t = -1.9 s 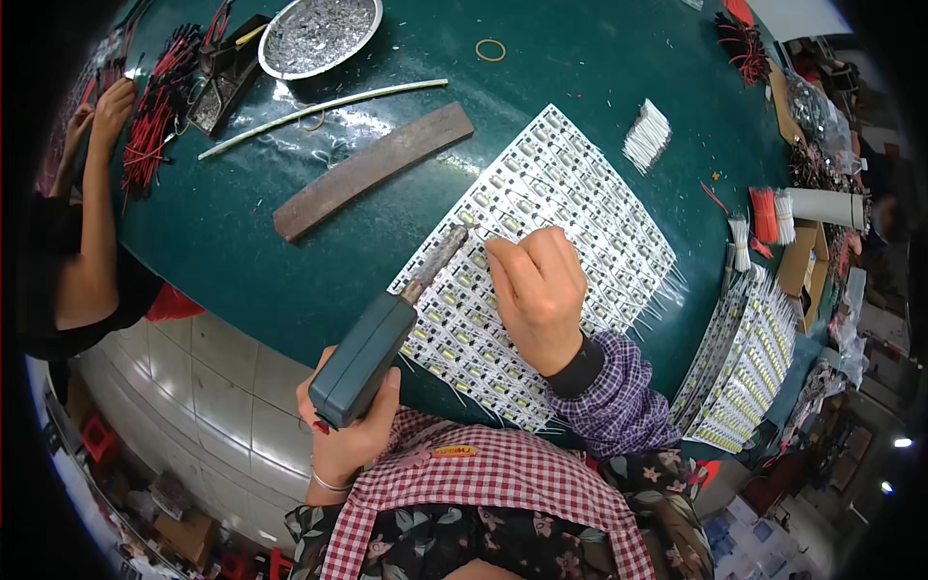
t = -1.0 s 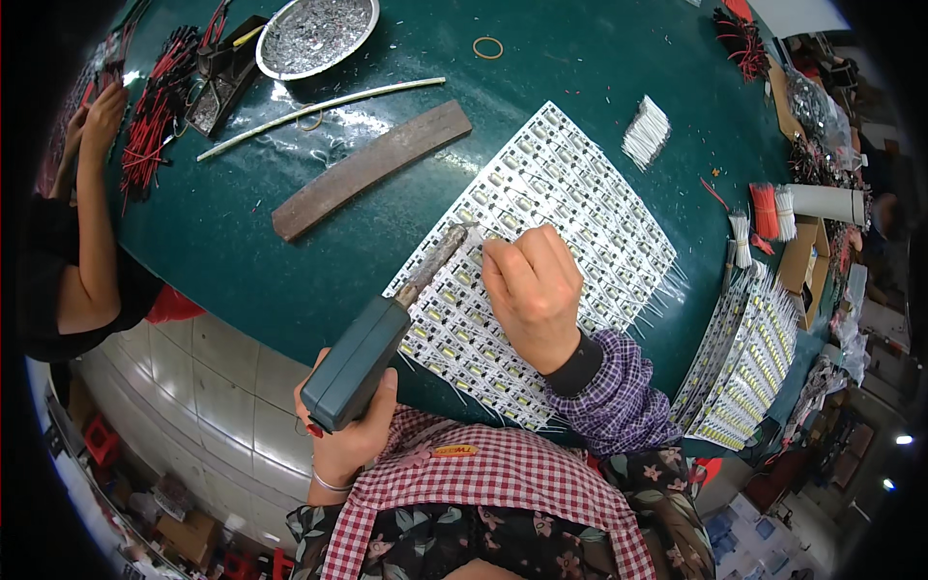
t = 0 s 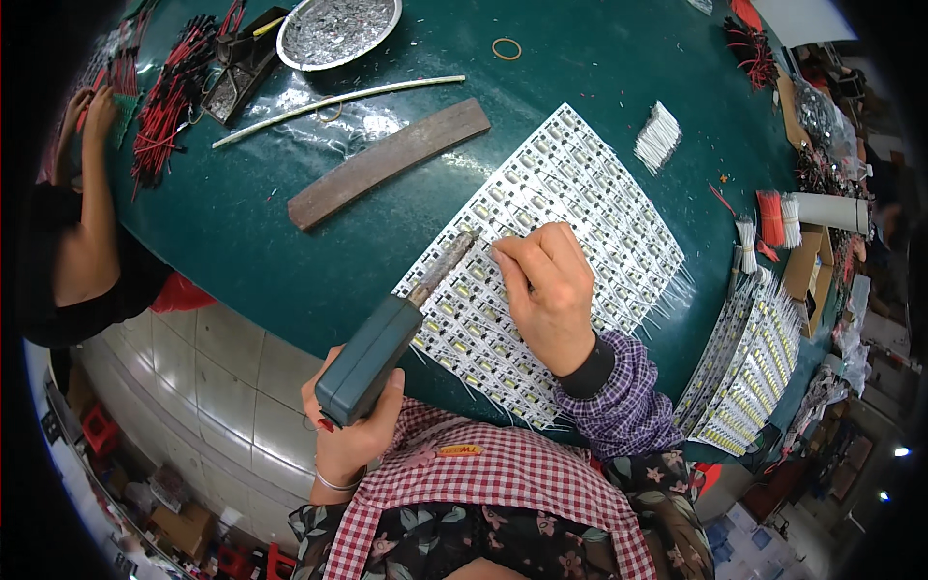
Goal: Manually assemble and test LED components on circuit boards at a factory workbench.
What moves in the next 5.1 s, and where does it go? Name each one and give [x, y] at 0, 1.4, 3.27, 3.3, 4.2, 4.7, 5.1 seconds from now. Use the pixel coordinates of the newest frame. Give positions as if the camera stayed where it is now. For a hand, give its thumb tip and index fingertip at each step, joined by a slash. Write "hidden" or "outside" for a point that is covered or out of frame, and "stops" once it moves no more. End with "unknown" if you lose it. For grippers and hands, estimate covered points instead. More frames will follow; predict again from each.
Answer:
dark green soldering gun: [392, 325] [361, 307] [317, 287] stops
left hand: [396, 375]/[385, 361] [378, 365]/[362, 349] [351, 334]/[340, 302] [352, 332]/[341, 301] [357, 338]/[347, 308] [364, 335]/[353, 304] [359, 331]/[351, 304]
right hand: [504, 255]/[507, 249] [648, 167]/[655, 166] [657, 168]/[659, 166] [658, 169]/[659, 166] [650, 169]/[655, 167] [649, 172]/[657, 169] [649, 165]/[653, 165]

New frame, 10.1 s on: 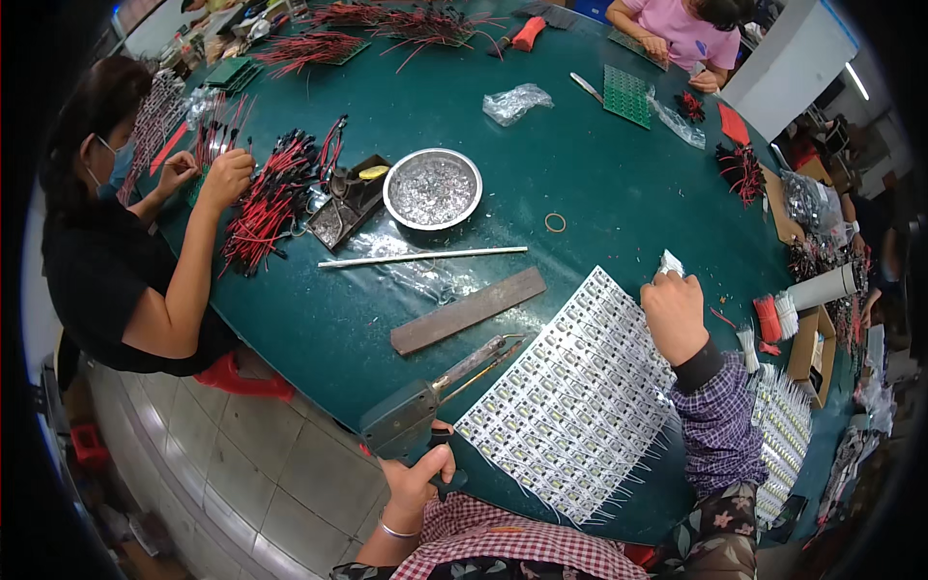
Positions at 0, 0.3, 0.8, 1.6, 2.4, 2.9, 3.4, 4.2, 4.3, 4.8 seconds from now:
dark green soldering gun: [416, 405] [416, 405] [416, 404] [429, 427] [445, 436] [435, 439] [428, 440] [445, 444] [447, 445] [433, 449]
small bunch of short white wires: [651, 302] [648, 301] [642, 298] [534, 381] [534, 383] [534, 383] [536, 386] [528, 389] stops
left hand: [442, 448]/[439, 425] [445, 447]/[439, 423] [440, 446]/[432, 418] [442, 473]/[425, 440] [448, 478]/[438, 459] [438, 481]/[429, 460] [440, 484]/[427, 462] [446, 483]/[437, 468] [446, 485]/[437, 468] [438, 489]/[423, 469]
right hand: [655, 304]/[655, 308] [653, 304]/[653, 308] [658, 297]/[656, 298] [551, 401]/[549, 384] [548, 405]/[546, 385] [549, 405]/[547, 386] [550, 404]/[549, 386] [553, 408]/[541, 390] stops

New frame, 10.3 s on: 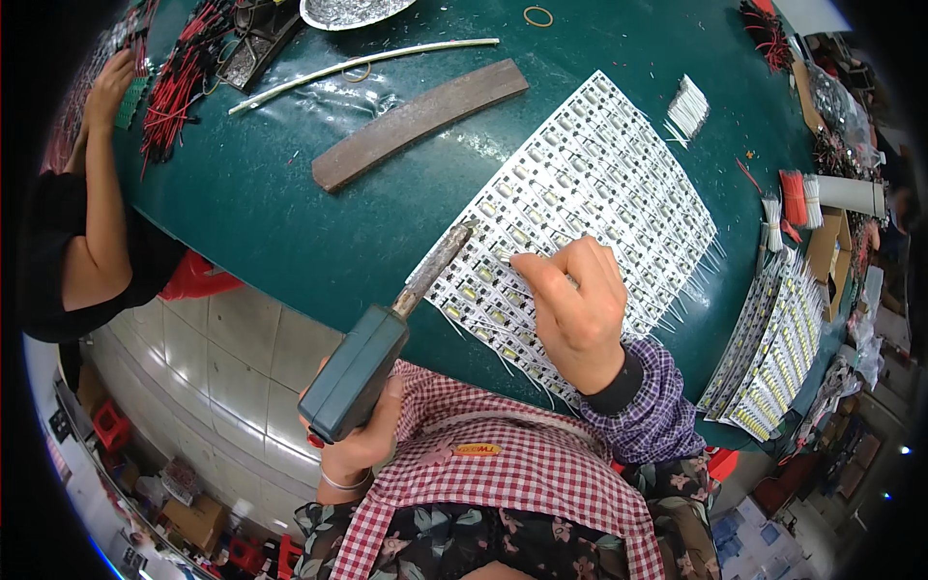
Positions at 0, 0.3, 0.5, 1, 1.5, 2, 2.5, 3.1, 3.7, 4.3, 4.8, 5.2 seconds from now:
dark green soldering gun: [380, 332] [388, 332] [391, 333] [384, 339] [378, 343] [388, 338] [380, 345] [374, 349] [385, 351] [377, 355] [372, 358] [369, 359]
small bunch of short white wires: [505, 257] [494, 243] [495, 244] [496, 247] [497, 250] [487, 254] [485, 255] [480, 262] [479, 260] [479, 261] [478, 262] [477, 270]
left hand: [393, 385]/[377, 364] [396, 387]/[381, 366] [398, 387]/[384, 364] [395, 388]/[380, 368] [390, 393]/[374, 372] [394, 390]/[382, 368] [390, 393]/[376, 373] [388, 399]/[372, 378] [389, 402]/[378, 382] [388, 402]/[374, 382] stops
right hand: [543, 277]/[524, 259] [531, 262]/[514, 247] unknown

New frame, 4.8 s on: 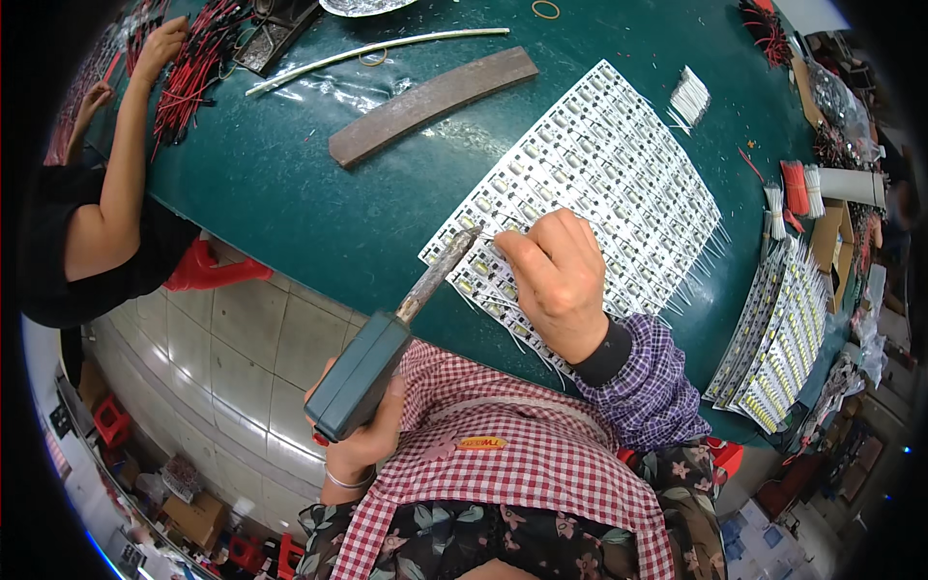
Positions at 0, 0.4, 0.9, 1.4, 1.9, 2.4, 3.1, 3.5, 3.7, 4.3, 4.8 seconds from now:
dark green soldering gun: [381, 336] [378, 338] [387, 337] [389, 336] [386, 339] [388, 335] [370, 349] [370, 363] [375, 366] [363, 374] [341, 355]
small bunch of short white wires: [490, 238] [489, 245] [484, 246] [483, 245] [484, 246] [484, 245] [479, 257] [461, 271] [462, 272] [461, 272] hidden
left hand: [396, 381]/[381, 361] [392, 384]/[376, 363] [395, 387]/[382, 368] [394, 387]/[382, 368] [395, 388]/[382, 369] [396, 385]/[384, 367] [385, 395]/[370, 375] [382, 410]/[367, 390] [384, 411]/[370, 391] [379, 415]/[366, 395] [369, 394]/[348, 367]
right hand: [516, 251]/[509, 241] [512, 260]/[505, 245] [502, 264]/[496, 251] [504, 271]/[499, 252] [505, 270]/[499, 251] [506, 272]/[499, 251] [498, 267]/[495, 258] [482, 280]/[479, 273] [483, 277]/[481, 273] [482, 279]/[479, 275] [650, 178]/[654, 173]

